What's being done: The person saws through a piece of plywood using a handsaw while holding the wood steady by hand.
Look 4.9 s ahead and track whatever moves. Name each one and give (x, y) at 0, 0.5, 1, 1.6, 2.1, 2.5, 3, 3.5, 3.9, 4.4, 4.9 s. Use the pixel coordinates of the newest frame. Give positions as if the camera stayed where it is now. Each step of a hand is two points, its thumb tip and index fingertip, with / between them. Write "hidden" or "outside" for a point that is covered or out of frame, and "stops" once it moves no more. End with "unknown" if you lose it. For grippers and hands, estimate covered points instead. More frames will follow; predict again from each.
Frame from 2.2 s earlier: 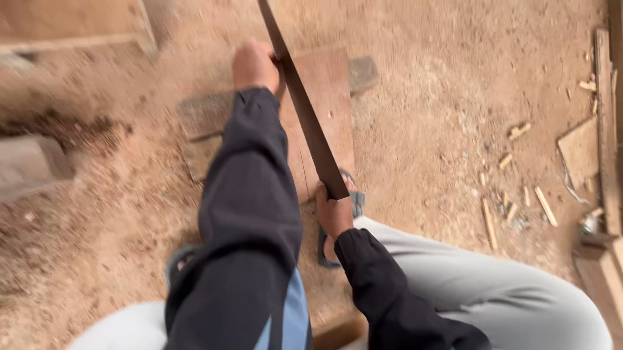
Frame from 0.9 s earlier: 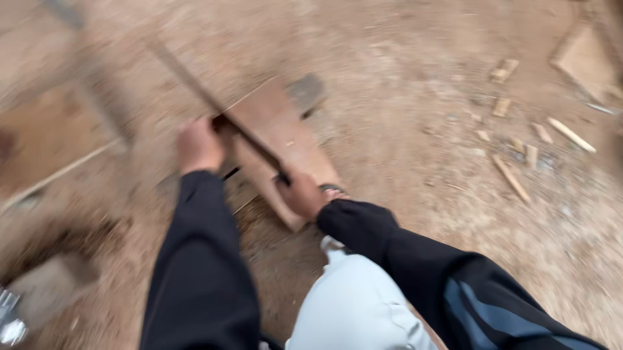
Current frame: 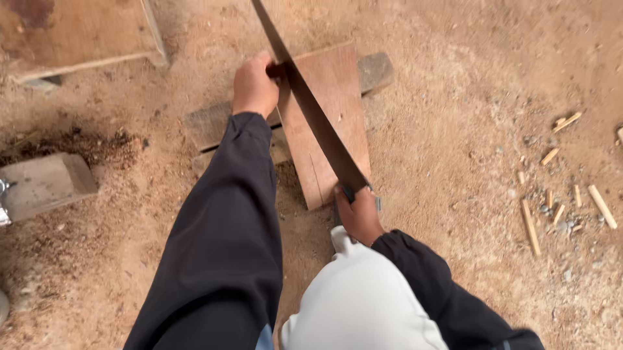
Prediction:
handsaw with teal handle: (316, 122) (313, 112) (308, 99) (314, 83) (319, 58) (319, 90) (308, 97) (310, 80) (335, 66) (341, 51) (345, 77)
reddish plywood piece: (326, 122) (326, 120) (326, 122) (319, 120) (313, 120) (313, 120) (315, 122) (307, 125) (296, 137) (311, 143) (323, 119)
left hand: (271, 75)/(269, 69) (274, 72)/(271, 66) (271, 71)/(269, 70) (274, 69)/(272, 69) (275, 65)/(271, 63) (278, 71)/(272, 70) (275, 67)/(271, 71) (277, 70)/(269, 73) (283, 52)/(285, 56) (260, 85)/(255, 89) (275, 69)/(272, 72)
right hand: (339, 190)/(341, 187) (332, 180)/(333, 177) (319, 156)/(329, 158) (329, 140)/(331, 135) (340, 108)/(343, 107) (332, 157)/(331, 151) (316, 143)/(314, 158) (329, 128)/(332, 149) (342, 124)/(339, 143) (366, 114)/(369, 144) (368, 139)/(364, 159)

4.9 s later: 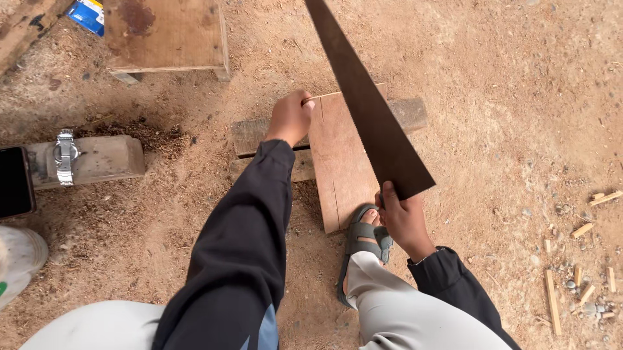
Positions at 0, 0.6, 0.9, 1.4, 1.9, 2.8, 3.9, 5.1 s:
handsaw with teal handle: (376, 122) (431, 82) (388, 117) (353, 143) (346, 139) (342, 135) (342, 150) (345, 154)
reddish plywood piece: (349, 157) (335, 185) (335, 185) (335, 185) (341, 166) (344, 164) (345, 156) (349, 158)
left hand: (312, 103)/(309, 105) (223, 97)/(209, 83) (202, 154)/(186, 144) (294, 120)/(289, 118) (318, 104)/(314, 101) stops
right hand: (388, 182)/(381, 201) (446, 134)/(441, 149) (401, 168)/(396, 183) (361, 199)/(355, 226) (351, 193)/(356, 199) (347, 194)/(351, 199) (348, 215)/(351, 210) (351, 211)/(358, 211)

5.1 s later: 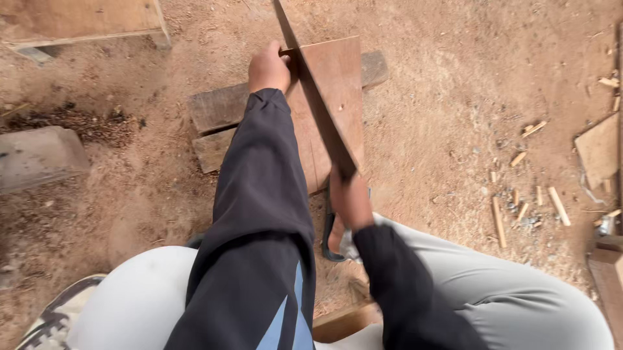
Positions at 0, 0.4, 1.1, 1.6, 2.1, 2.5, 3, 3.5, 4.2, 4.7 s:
handsaw with teal handle: (320, 110) (316, 94) (313, 82) (308, 83) (308, 94) (309, 95) (313, 111) (311, 107) (316, 101) (314, 116)
left hand: (281, 58)/(278, 54) (281, 57)/(278, 54) (281, 60)/(278, 57) (276, 60)/(275, 56) (275, 56)/(274, 53) (275, 55)/(275, 51) (276, 61)/(274, 56) (275, 59)/(276, 61) (271, 53)/(275, 53) (270, 49)/(274, 52)
right hand: (334, 166)/(339, 166) (330, 148)/(341, 144) (323, 140)/(329, 146) (315, 135)/(319, 148) (317, 148)/(320, 151) (319, 151)/(323, 160) (321, 168)/(327, 170) (317, 163)/(321, 165) (323, 158)/(323, 169) (319, 170)/(323, 171)

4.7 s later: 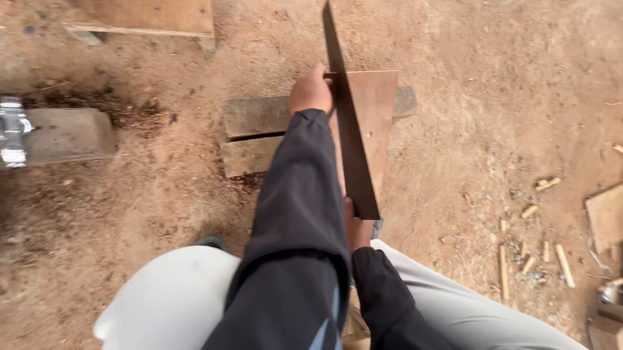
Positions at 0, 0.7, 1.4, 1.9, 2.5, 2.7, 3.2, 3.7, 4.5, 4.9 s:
handsaw with teal handle: (351, 141) (353, 99) (350, 141) (360, 147) (355, 148) (365, 137) (502, 113) (427, 91) (384, 125) (376, 126)
reddish plywood piece: (361, 138) (375, 124) (367, 136) (367, 139) (364, 142) (361, 141) (362, 144) (350, 143) stops
left hand: (322, 72)/(325, 75) (325, 73)/(324, 78) (329, 88)/(327, 83) (333, 85)/(328, 80) (335, 87)/(328, 80) (330, 85)/(325, 81) (334, 88)/(328, 68) (188, 80)/(161, 61) (289, 230)/(279, 180) (261, 232)/(251, 199)
right hand: (348, 195)/(350, 196) (312, 171)/(317, 180) (350, 205)/(348, 209) (365, 204)/(389, 197) (355, 212)/(362, 206) (366, 193)/(370, 194) (529, 73)/(539, 86) (460, 103)/(454, 90) (390, 193)/(397, 161) (370, 194)/(383, 164)

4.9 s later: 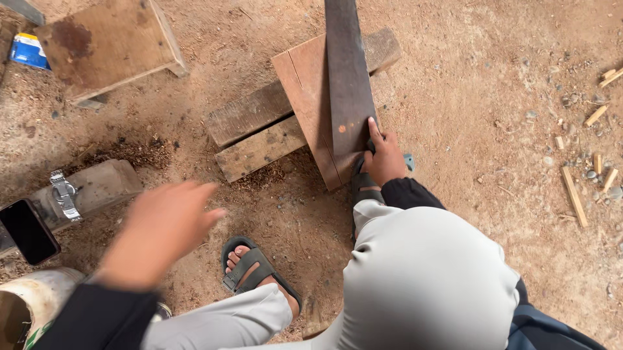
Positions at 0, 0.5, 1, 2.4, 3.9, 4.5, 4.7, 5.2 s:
handsaw with teal handle: (349, 83) (349, 88) (347, 94) (347, 96) (409, 103) (399, 119) stops
reddish plywood piece: (321, 109) (321, 109) (321, 109) (321, 109) (292, 56) (248, 95) (255, 88) (279, 44)
left hand: (221, 215)/(210, 189) (299, 93)/(286, 54) (279, 48)/(286, 51) (257, 51)/(270, 64) (224, 28)/(223, 29) (222, 17)/(219, 13) (223, 11)/(216, 4) (183, 81)/(172, 67)
right hand: (368, 153)/(370, 119) (367, 159)/(372, 128) (366, 162)/(371, 131) (364, 164)/(370, 134) (425, 172)/(427, 147) (378, 65)/outside (277, 41)/(290, 2) outside

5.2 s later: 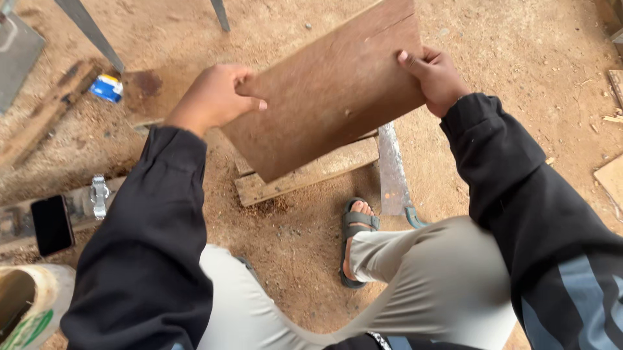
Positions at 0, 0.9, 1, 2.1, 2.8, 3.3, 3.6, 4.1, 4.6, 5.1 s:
handsaw with teal handle: (391, 165) (391, 165) (391, 165) (391, 165) (411, 156) (359, 143) (356, 131) (351, 134) (352, 141) (460, 70)
reddish plywood piece: (326, 89) (303, 111) (302, 111) (319, 146) (325, 147) (325, 151) (328, 150) (325, 150) (327, 148) (318, 147)
left hand: (264, 102)/(255, 93) (262, 70)/(243, 64) (263, 68)/(239, 61) (308, 118)/(292, 109) (321, 122)/(301, 113) (310, 114)/(301, 105) (310, 111)/(301, 103) (320, 117)/(303, 105) (321, 116)/(305, 104) (311, 124)/(294, 102)
right hand: (403, 57)/(395, 58) (337, 91)/(340, 104) (336, 89)/(336, 101) (402, 236)/(414, 215) (424, 198)/(430, 185) (373, 181)/(372, 192) (370, 177)/(369, 188) (365, 171)/(365, 182) (365, 175)/(367, 189) (443, 82)/(441, 95)

